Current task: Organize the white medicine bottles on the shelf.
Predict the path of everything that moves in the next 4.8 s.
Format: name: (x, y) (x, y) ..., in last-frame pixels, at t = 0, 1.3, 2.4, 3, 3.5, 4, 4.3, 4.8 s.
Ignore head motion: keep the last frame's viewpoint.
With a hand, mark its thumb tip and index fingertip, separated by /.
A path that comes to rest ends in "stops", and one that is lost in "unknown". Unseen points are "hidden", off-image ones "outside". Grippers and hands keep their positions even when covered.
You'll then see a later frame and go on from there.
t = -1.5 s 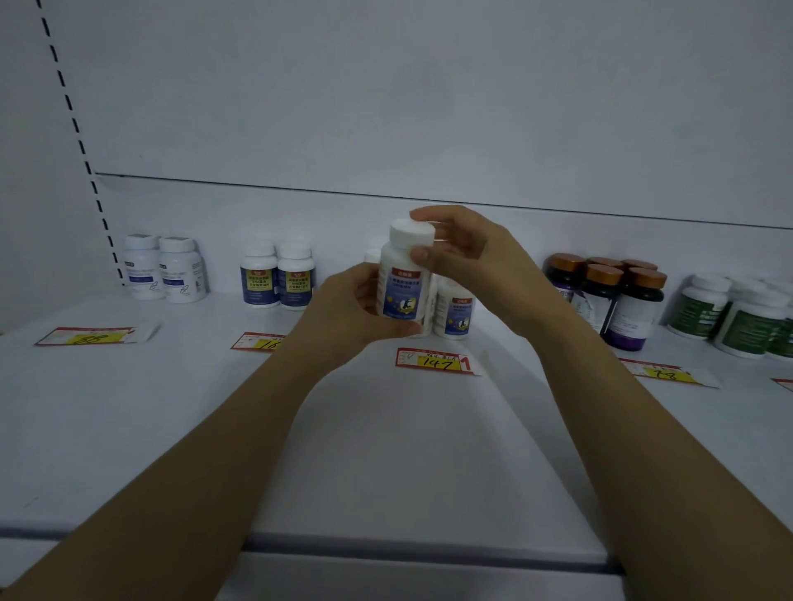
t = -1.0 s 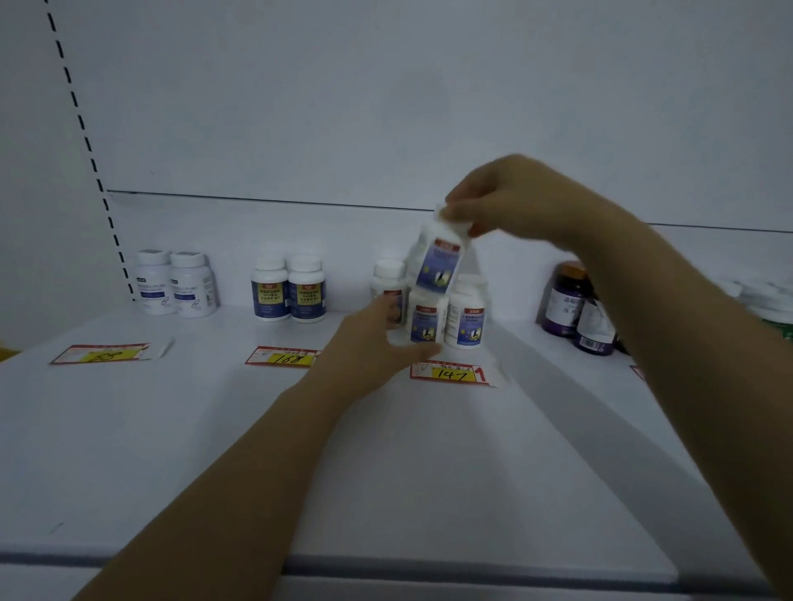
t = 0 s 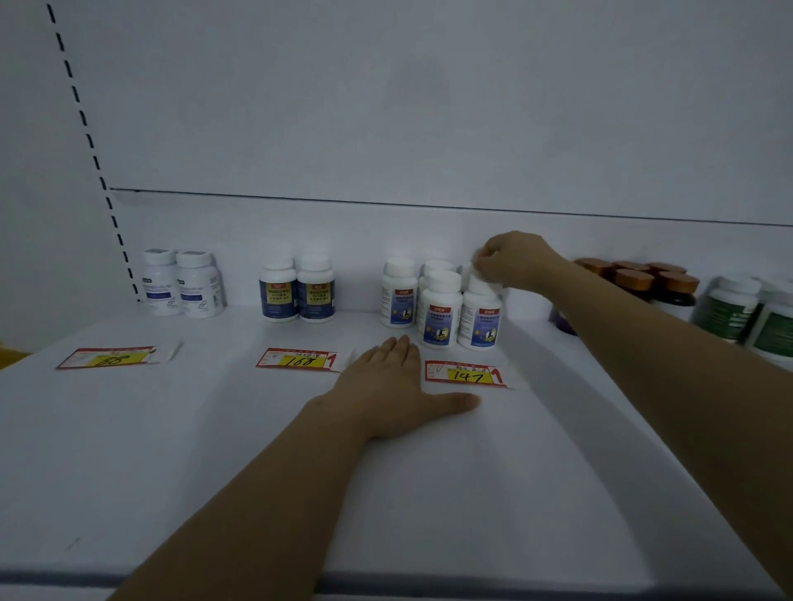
white medicine bottle with blue label: (477, 275) (522, 285) stops
brown medicine bottle with orange cap: (631, 290) (764, 323) outside outside outside outside (791, 322) outside
left hand: (473, 398)/(418, 336) (670, 393)/(578, 343) (705, 353)/(679, 339) (645, 347)/(606, 307) (638, 344)/(597, 301) (666, 346)/(611, 310) (663, 358)/(610, 322) (640, 363)/(589, 331)
right hand: (480, 254)/(481, 260) (633, 274)/(627, 268) (671, 255)/(643, 271) (683, 260)/(661, 240) (677, 263)/(668, 239) (686, 249)/(651, 239) (647, 283)/(638, 258) (729, 247)/(723, 224)

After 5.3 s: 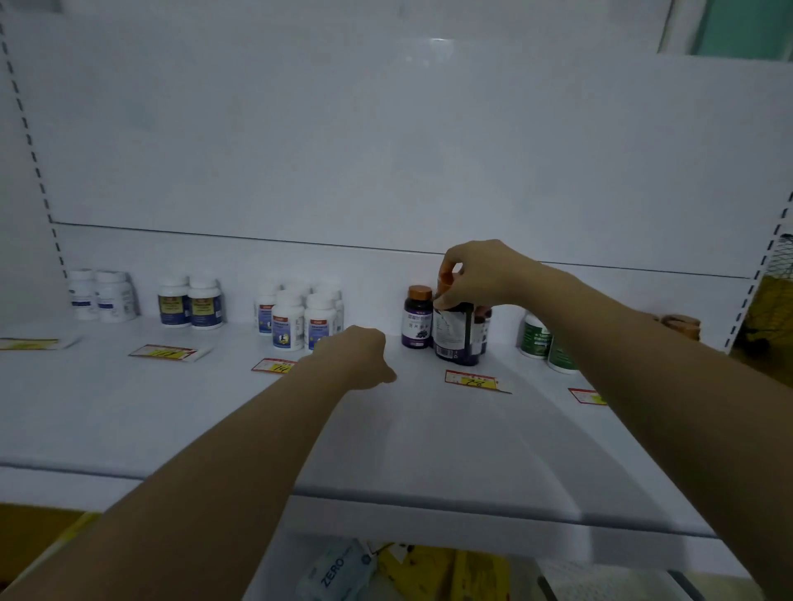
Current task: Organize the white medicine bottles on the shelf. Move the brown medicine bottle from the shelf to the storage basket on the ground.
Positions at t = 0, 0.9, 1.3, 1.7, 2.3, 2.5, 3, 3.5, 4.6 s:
brown medicine bottle with orange cap: (454, 320) outside outside outside outside outside outside outside hidden
left hand: (397, 372)/(374, 353) outside outside outside outside outside outside outside outside
right hand: (433, 299)/(442, 282) outside outside outside outside outside outside outside outside

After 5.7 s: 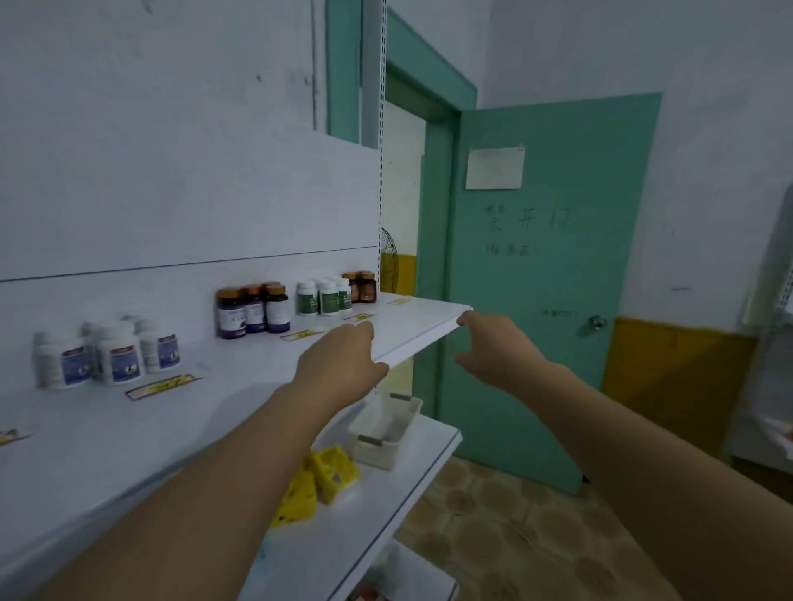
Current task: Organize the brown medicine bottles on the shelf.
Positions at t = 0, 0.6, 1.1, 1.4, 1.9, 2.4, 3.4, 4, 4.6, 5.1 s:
brown medicine bottle with orange cap: (278, 310) (278, 310) (278, 310) (277, 310) (279, 306) (277, 295) (286, 291) (313, 279) (310, 283) (187, 313)
left hand: (387, 360)/(373, 338) (336, 300)/(326, 291) (252, 316)/(231, 312) (263, 336)/(230, 337) (265, 338)/(229, 336) (289, 319)/(273, 308) (289, 319)/(264, 304) (275, 314)/(252, 309) (265, 321)/(237, 315) (84, 398)/(16, 386)
right hand: (465, 347)/(461, 324) (373, 289)/(374, 273) (277, 284)/(278, 281) (266, 292)/(267, 285) (267, 289)/(262, 282) (269, 267)/(259, 270) (273, 275)/(269, 269) (285, 267)/(279, 262) (276, 275)/(267, 269) (82, 302)/(57, 291)

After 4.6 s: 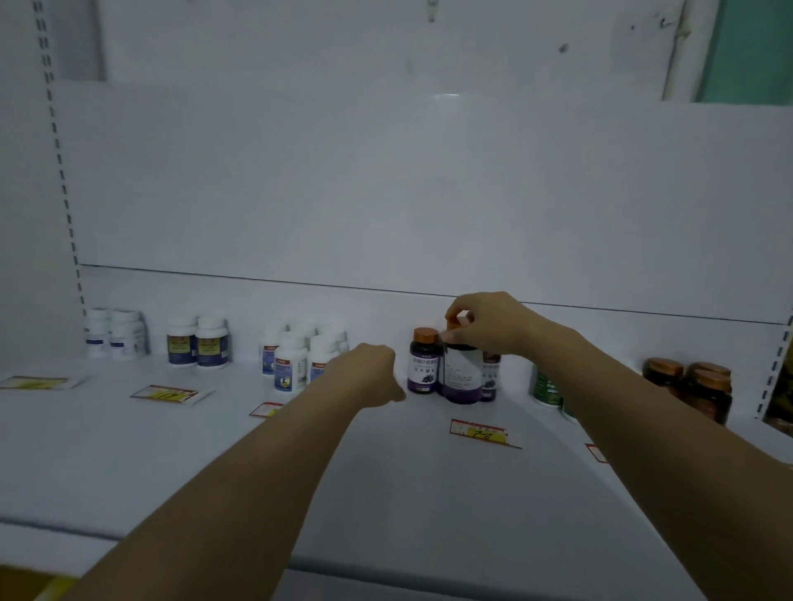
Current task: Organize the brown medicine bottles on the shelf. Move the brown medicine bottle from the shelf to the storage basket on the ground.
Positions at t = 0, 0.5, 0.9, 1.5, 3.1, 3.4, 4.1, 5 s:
brown medicine bottle with orange cap: (462, 361) (123, 354) outside outside outside outside outside hidden
left hand: (407, 390)/(388, 367) (121, 400)/(109, 366) outside outside outside outside outside outside
right hand: (439, 329)/(444, 317) (140, 310)/(156, 294) outside outside outside outside outside outside

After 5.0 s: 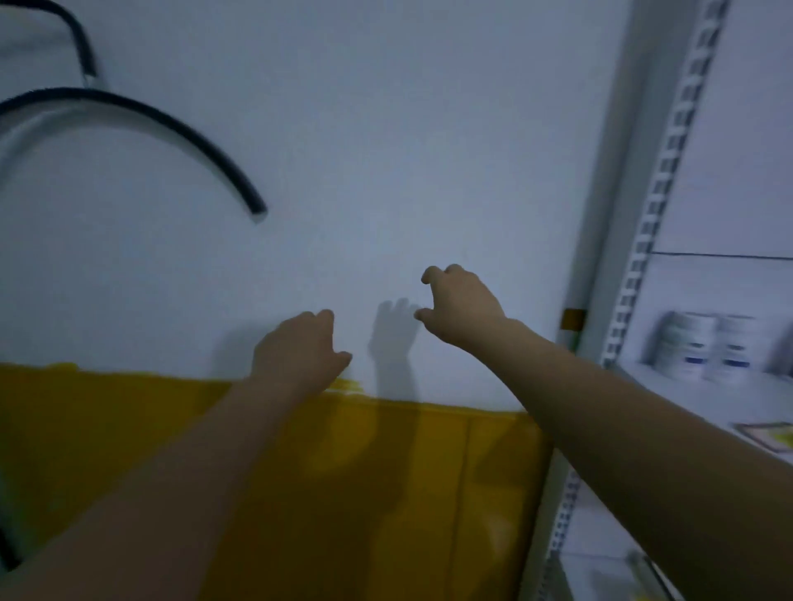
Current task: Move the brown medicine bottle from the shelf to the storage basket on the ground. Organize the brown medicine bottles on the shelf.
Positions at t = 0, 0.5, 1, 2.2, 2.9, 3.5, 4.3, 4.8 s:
left hand: (350, 344)/(330, 321) outside unknown
right hand: (419, 303)/(427, 278) outside unknown

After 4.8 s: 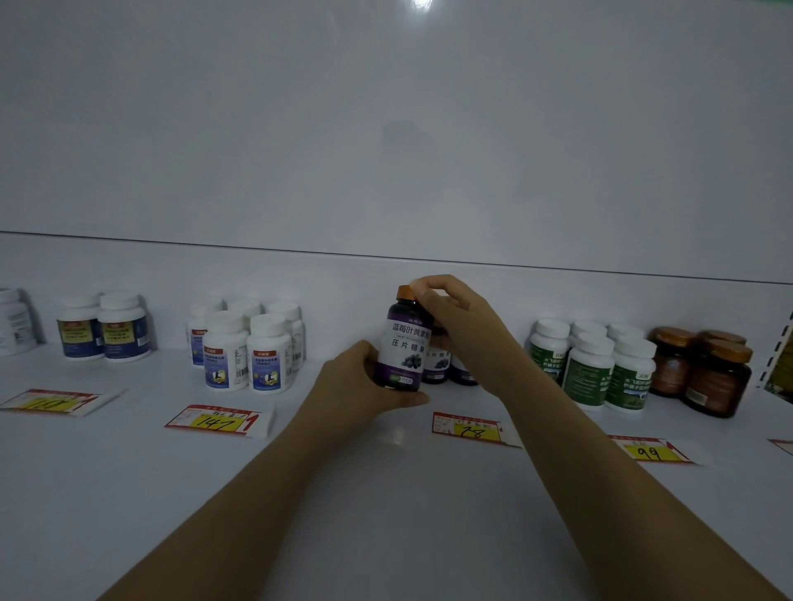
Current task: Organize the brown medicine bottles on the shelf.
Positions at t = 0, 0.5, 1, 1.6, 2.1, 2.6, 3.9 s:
brown medicine bottle with orange cap: (404, 340) (414, 341) (411, 337) (420, 329) (417, 321) (418, 315) (416, 326)
left hand: (429, 393)/(395, 358) (436, 401)/(429, 359) (437, 397)/(429, 354) (435, 385)/(422, 348) (437, 379)/(427, 343) (430, 375)/(427, 345) (424, 373)/(416, 349)
right hand: (413, 287)/(408, 290) (413, 286)/(416, 283) (421, 283)/(418, 281) (432, 291)/(418, 276) (436, 284)/(426, 273) (429, 289)/(420, 274) (419, 291)/(423, 281)

